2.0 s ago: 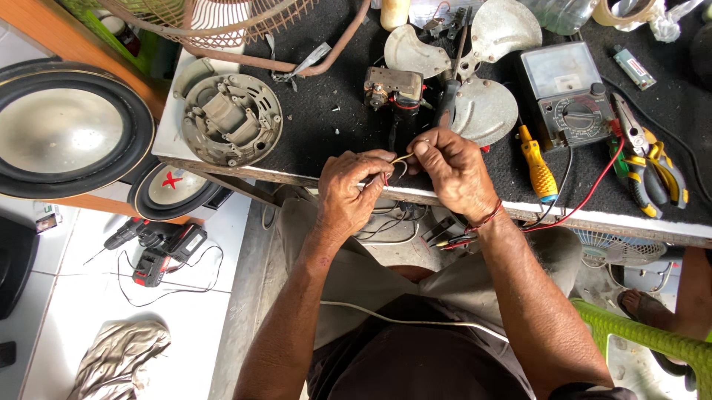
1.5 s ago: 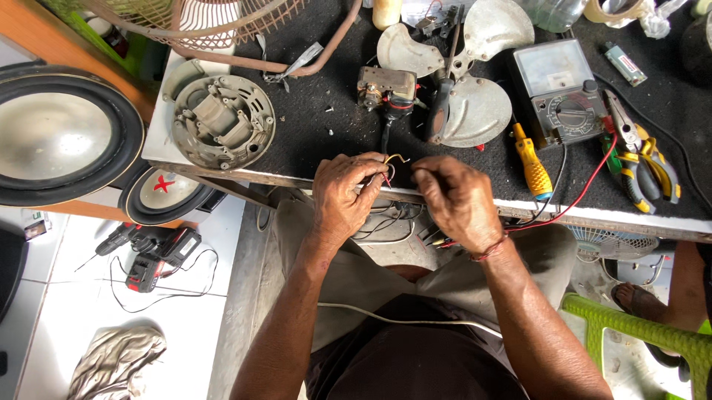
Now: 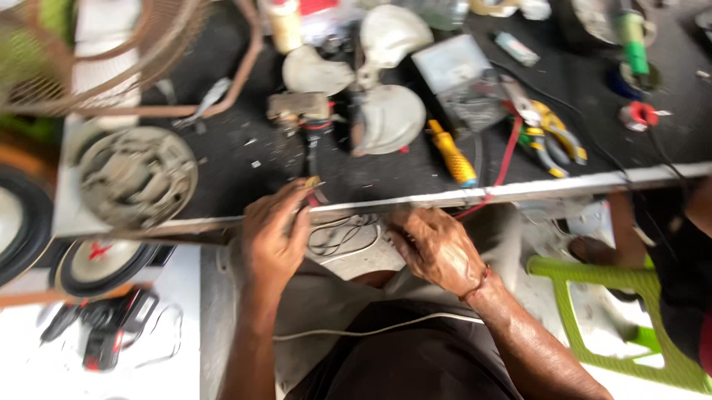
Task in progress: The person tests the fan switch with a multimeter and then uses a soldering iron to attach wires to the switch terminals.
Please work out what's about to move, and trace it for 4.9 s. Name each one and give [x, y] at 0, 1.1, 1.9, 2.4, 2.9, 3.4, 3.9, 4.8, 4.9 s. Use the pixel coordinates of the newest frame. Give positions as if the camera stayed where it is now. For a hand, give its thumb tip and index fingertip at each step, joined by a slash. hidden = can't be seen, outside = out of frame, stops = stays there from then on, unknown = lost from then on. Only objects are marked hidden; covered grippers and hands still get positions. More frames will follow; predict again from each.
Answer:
red multimeter probe: hidden [361, 270] [378, 310] [368, 279] [317, 265] [323, 273] [330, 282] [295, 279] [272, 258]
black multimeter probe: hidden [358, 275] [371, 307] [382, 254] [417, 268] [428, 291] [408, 296] [374, 271] [365, 252]
left hand: [307, 207]/[310, 189] [369, 268]/[367, 265] [426, 344]/[440, 338] [346, 303]/[340, 261] [292, 280]/[303, 263] [330, 278]/[337, 243] [336, 278]/[346, 272] [309, 265]/[316, 254] [285, 245]/[279, 227]
right hand: [388, 231]/[388, 218] [549, 232]/[541, 228] [370, 298]/[346, 295] [372, 275]/[365, 267] [406, 277]/[398, 238] [439, 307]/[426, 285] [412, 308]/[399, 291] [375, 287]/[367, 266] [375, 271]/[358, 246]

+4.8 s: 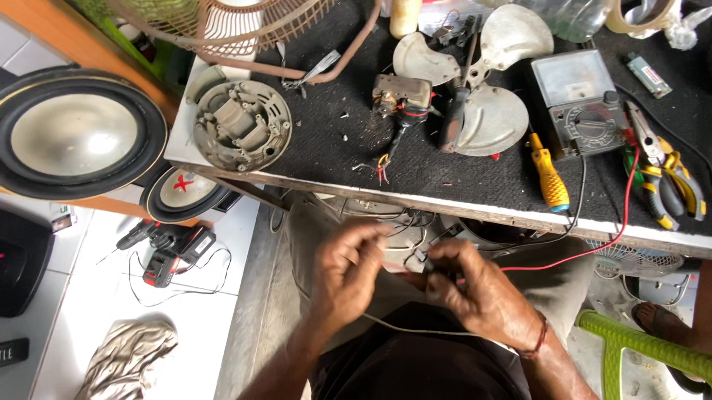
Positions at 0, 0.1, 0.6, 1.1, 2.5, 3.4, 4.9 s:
red multimeter probe: [365, 249] [346, 224] [344, 189] [342, 190] [345, 189] stops
black multimeter probe: [436, 264] [424, 247] [416, 225] [390, 192] [417, 197] [451, 189] [452, 178]
left hand: [382, 239]/[390, 231] [362, 215]/[359, 197] [356, 172]/[355, 162] [351, 171]/[352, 166] stops
right hand: [434, 280]/[431, 258] [439, 265]/[426, 236] [416, 236]/[410, 218] [398, 207]/[387, 184] [403, 210]/[398, 182] [403, 200]/[394, 180] [407, 192]/[399, 168]

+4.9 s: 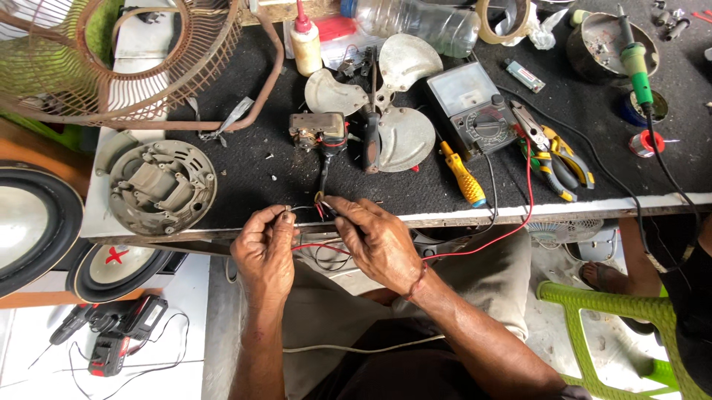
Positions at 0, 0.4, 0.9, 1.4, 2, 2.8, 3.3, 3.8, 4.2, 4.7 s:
red multimeter probe: [278, 228] [271, 248] [386, 305] [394, 308] [384, 302] [410, 282] [426, 269] stops
black multimeter probe: [339, 216] [404, 210] [429, 283] [438, 276] [427, 276] stops
white power cord with plug: [365, 350] [365, 350] [365, 350] [365, 350] [365, 350] [319, 356] [264, 327] [243, 332] hidden outside
left hand: [288, 214]/[286, 209] [275, 231]/[261, 213] [381, 298]/[385, 295] [404, 323]/[399, 306] [391, 320]/[380, 299] [309, 338]/[312, 328] [186, 294]/[190, 282] [107, 318]/[121, 315] outside/[253, 398] [268, 377]/[270, 372]
right hand: [338, 220]/[325, 199] [421, 214]/[419, 195] [435, 289]/[432, 288] [440, 309]/[428, 292] [417, 311]/[410, 297] [397, 311]/[388, 297] [450, 316]/[438, 320] [530, 302]/[510, 278] [414, 379]/[363, 353] [520, 299]/[499, 306]

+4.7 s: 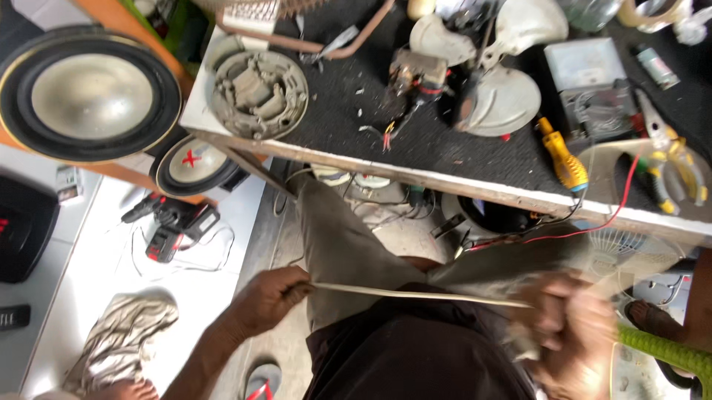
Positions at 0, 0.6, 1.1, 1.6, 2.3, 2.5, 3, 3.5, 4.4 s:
white power cord with plug: [423, 294] [433, 235] [319, 227] [408, 187] [456, 238] [440, 229] [390, 251] [422, 267] [423, 242]
left hand: [309, 290]/[311, 288] [358, 293]/[344, 297] [445, 344]/[436, 347] [346, 296]/[350, 267] [346, 210]/[354, 214] [325, 213]/[335, 213] [372, 252]/[377, 249] [394, 256]/[395, 249] [390, 224]/[388, 220]
right hand: [576, 294]/[551, 295] [491, 322]/[464, 294] [313, 266]/[293, 260] [388, 255]/[364, 249] [441, 272]/[441, 250] [462, 278]/[467, 243] [394, 286]/[386, 263] [429, 219]/[416, 226] [484, 237]/[475, 223]

